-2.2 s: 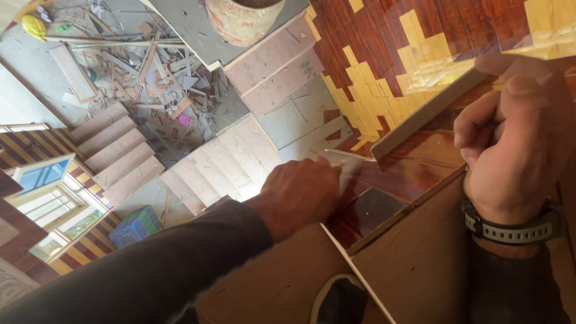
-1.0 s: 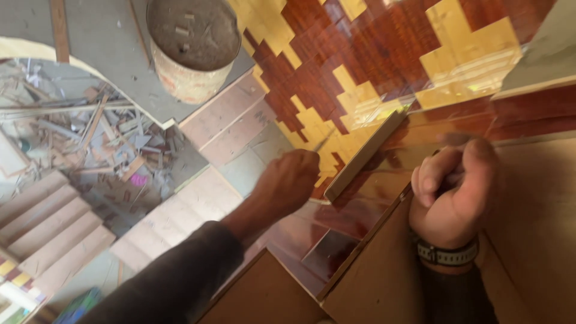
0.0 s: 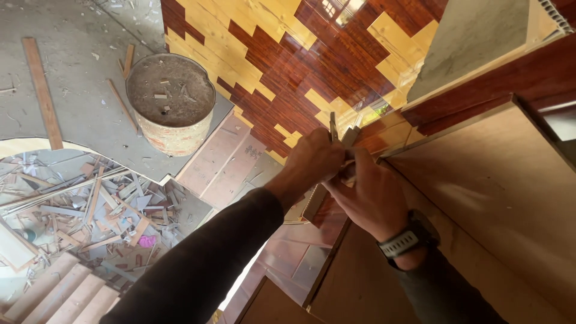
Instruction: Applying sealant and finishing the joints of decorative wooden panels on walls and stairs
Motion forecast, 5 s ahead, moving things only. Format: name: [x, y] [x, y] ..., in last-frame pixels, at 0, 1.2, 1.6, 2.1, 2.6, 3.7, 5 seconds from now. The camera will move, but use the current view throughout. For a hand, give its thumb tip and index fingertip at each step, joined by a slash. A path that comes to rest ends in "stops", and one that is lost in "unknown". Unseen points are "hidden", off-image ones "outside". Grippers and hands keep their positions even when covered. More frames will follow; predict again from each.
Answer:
metal utility knife: [334, 133] hidden [357, 106] [356, 109] hidden hidden [346, 118]
left hand: [341, 143]/[335, 148] [325, 122]/[330, 131] [321, 124]/[328, 134] [320, 124]/[328, 131] [321, 122]/[329, 126] [315, 121]/[331, 126] [306, 113]/[325, 125]
right hand: [326, 173]/[344, 164] [355, 122]/[359, 113] [371, 112]/[384, 111] [362, 116]/[378, 109] [349, 126]/[370, 120] [321, 191]/[330, 193] [354, 117]/[367, 128]

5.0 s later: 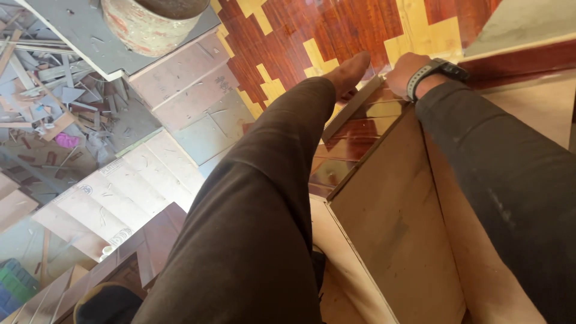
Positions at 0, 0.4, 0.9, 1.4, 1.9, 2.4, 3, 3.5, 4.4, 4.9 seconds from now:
left hand: [362, 55]/[365, 75] [359, 57]/[358, 72] [359, 63]/[359, 74] [363, 64]/[363, 75] [366, 53]/[365, 70] [365, 57]/[361, 74] [376, 62]/[377, 82] [364, 60]/[358, 71] [358, 51]/[356, 67] [356, 52]/[354, 67]
right hand: [392, 79]/[401, 94] [400, 83]/[406, 89] [395, 83]/[402, 88] [374, 85]/[384, 90] [375, 96]/[375, 100] [359, 108]/[362, 108] [343, 141]/[343, 147] [386, 95]/[393, 117] [403, 75]/[408, 91] [385, 75]/[410, 92]

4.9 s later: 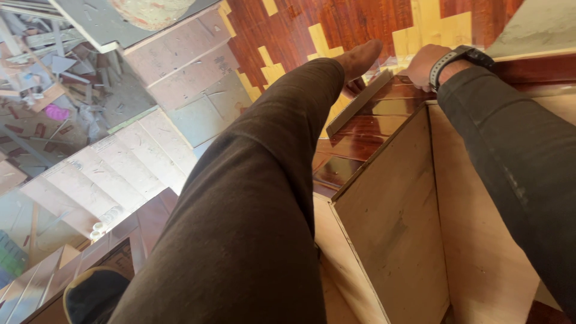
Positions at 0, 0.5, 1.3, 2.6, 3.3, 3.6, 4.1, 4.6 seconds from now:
metal utility knife: [402, 73] hidden hidden [469, 157] [398, 199] stops
narrow grey-backed panel strip: [359, 103] [359, 103] [359, 103] [365, 101] [370, 96] [369, 98] [364, 97] [374, 96]
left hand: [375, 47]/[369, 61] [376, 44]/[371, 60] [384, 42]/[376, 64] [365, 99]/[356, 112] [372, 90]/[346, 119] [370, 94]/[343, 115] [380, 80]/[358, 100] [403, 68]/[382, 81]
right hand: [398, 71]/[423, 91] [395, 73]/[416, 83] [384, 97]/[389, 110] [497, 182]/[479, 159] [402, 211]/[410, 192] [404, 212]/[410, 195] [402, 215]/[407, 196] [404, 216]/[405, 198]

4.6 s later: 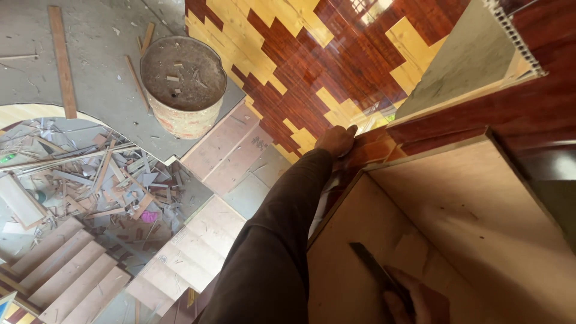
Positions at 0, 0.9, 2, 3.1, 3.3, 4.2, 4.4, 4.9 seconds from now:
metal utility knife: [378, 271] [375, 270] [380, 262] [359, 120] [359, 121] stops
narrow grey-backed panel strip: [342, 157] [333, 161] [315, 176] [315, 169] stops
left hand: [354, 127]/[346, 140] [347, 133]/[350, 150] [318, 158]/[332, 175] [303, 174]/[294, 173] [301, 174]/[291, 171] stops
right hand: [389, 293]/[388, 268] [383, 294]/[378, 265] [393, 285]/[394, 265] [361, 109]/[379, 103] [358, 112]/[373, 107] [357, 113]/[370, 111] [356, 112]/[370, 110] [358, 115]/[373, 114]

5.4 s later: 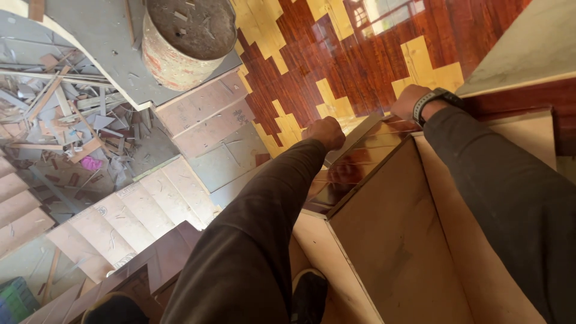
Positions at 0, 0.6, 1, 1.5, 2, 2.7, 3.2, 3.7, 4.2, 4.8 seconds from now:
metal utility knife: [388, 114] [387, 113] [384, 113] [373, 128] [360, 147] [382, 141] [373, 133] [360, 147] stops
left hand: [338, 133]/[329, 131] [338, 134]/[330, 133] [336, 133]/[327, 131] [336, 139]/[328, 136] [331, 148]/[330, 149] [345, 143]/[344, 140] [339, 149]/[338, 155] [375, 120]/[373, 139] stops
right hand: [392, 109]/[406, 117] [393, 107]/[409, 107] [388, 110]/[404, 113] [384, 115]/[397, 115] [358, 143]/[375, 148] [393, 135]/[388, 138] [385, 136]/[379, 137] [371, 139]/[384, 148] [372, 136]/[386, 149] [367, 139]/[380, 150]

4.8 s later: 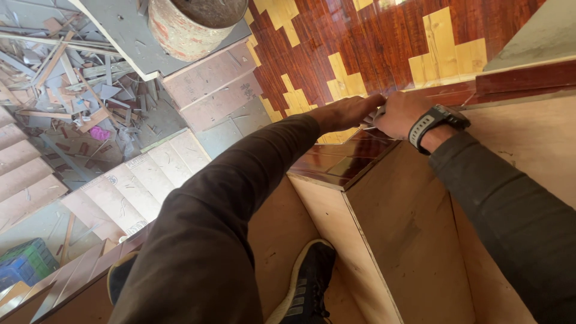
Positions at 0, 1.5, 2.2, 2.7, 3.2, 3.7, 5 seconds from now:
metal utility knife: [371, 128] [364, 135] [357, 147] [356, 153] [424, 119] [454, 128] [410, 196]
left hand: [393, 101]/[388, 119] [379, 104]/[373, 126] [358, 129]/[365, 123] [381, 122]/[360, 139] [351, 142]/[345, 144] [352, 139]/[323, 142] [425, 92]/[411, 109]
right hand: [383, 120]/[395, 131] [376, 126]/[391, 132] [368, 135]/[376, 144] [368, 145]/[376, 146] [437, 123]/[429, 118] [473, 141]/[468, 125] [422, 208]/[418, 223]

